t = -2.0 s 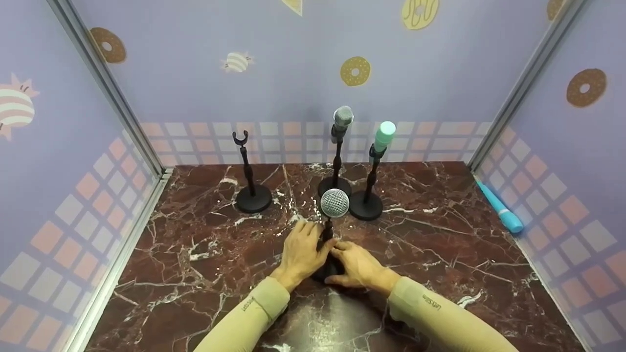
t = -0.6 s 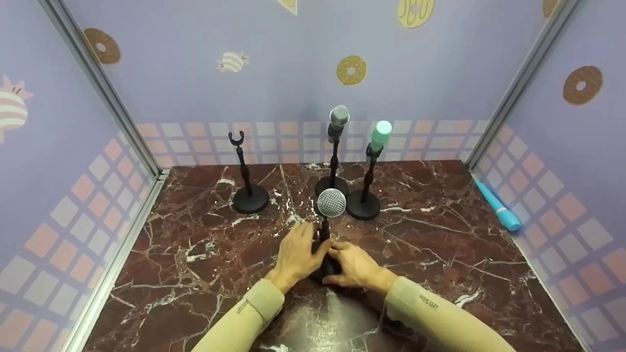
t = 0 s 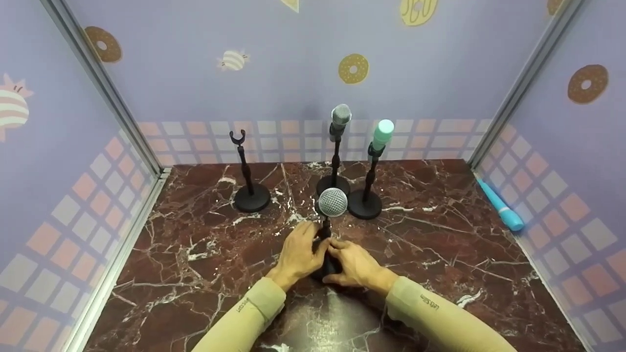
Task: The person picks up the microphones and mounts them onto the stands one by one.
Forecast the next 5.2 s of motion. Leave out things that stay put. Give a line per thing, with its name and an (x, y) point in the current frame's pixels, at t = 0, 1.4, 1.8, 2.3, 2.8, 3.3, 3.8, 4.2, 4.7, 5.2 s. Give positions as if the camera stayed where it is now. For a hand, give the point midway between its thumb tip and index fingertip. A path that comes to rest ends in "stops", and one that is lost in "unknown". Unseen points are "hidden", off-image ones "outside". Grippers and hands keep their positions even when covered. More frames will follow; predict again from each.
left hand: (323, 231) (324, 222) (324, 222) (324, 221) (325, 215) (326, 214) (324, 219) stops
right hand: (321, 258) (326, 233) stops

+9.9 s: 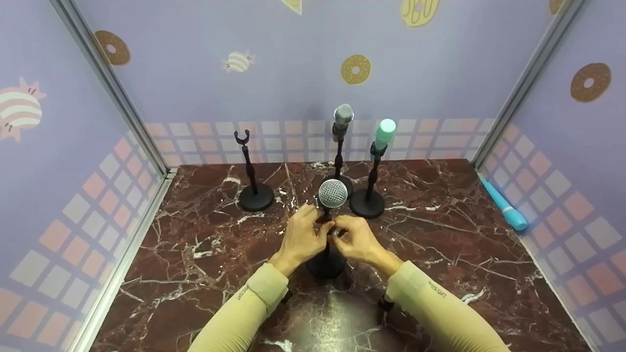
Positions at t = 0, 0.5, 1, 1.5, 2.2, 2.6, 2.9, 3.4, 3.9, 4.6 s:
black stand with purple microphone: (328, 231) (327, 231) (328, 231) (327, 230) (326, 232) (326, 231) (327, 231) (327, 231) (326, 228) (321, 214)
left hand: (326, 217) (325, 218) (326, 217) (322, 222) (316, 243) (318, 248) (319, 252) (319, 253) (318, 250) (313, 238)
right hand: (330, 230) (329, 230) (328, 230) (326, 230) (327, 247) (326, 252) (328, 254) (328, 255) (326, 250) (321, 238)

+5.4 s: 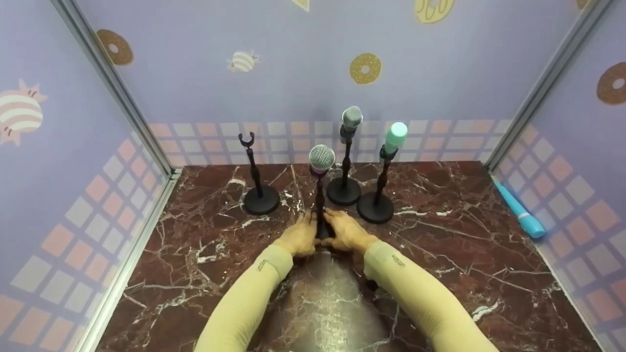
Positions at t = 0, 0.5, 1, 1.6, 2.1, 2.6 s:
black stand with purple microphone: (320, 198) (317, 190) (315, 186) stops
left hand: (313, 224) (309, 215) (307, 212) (307, 210) (304, 210) (286, 208)
right hand: (320, 223) (317, 215) (315, 210) (315, 210) (325, 212) (345, 215)

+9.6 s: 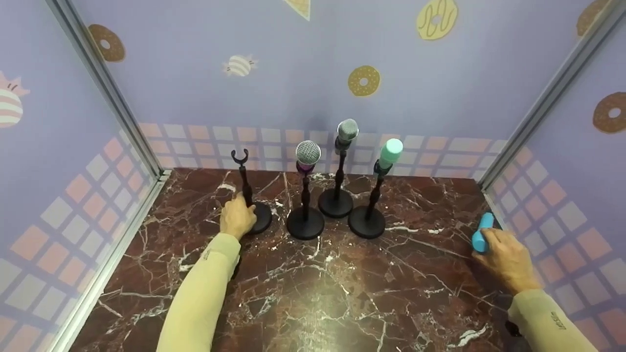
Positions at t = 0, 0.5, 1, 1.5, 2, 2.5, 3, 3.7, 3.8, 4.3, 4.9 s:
black stand with empty clip: (247, 192) (248, 196) (248, 202) (250, 207) (253, 210) (258, 218) (269, 227) (295, 243) (299, 244) (314, 249) (324, 250)
blue microphone: (483, 232) (465, 236) (457, 240) (443, 239) (434, 241) (421, 240) (394, 241) (371, 231) (368, 229) (356, 216) (346, 204)
left hand: (247, 199) (248, 204) (249, 209) (250, 215) (251, 220) (258, 226) (268, 239) (291, 256) (294, 257) (308, 261) (319, 255)
right hand: (473, 238) (454, 239) (447, 237) (434, 238) (429, 238) (415, 238) (389, 235) (369, 225) (365, 222) (350, 206) (342, 196)

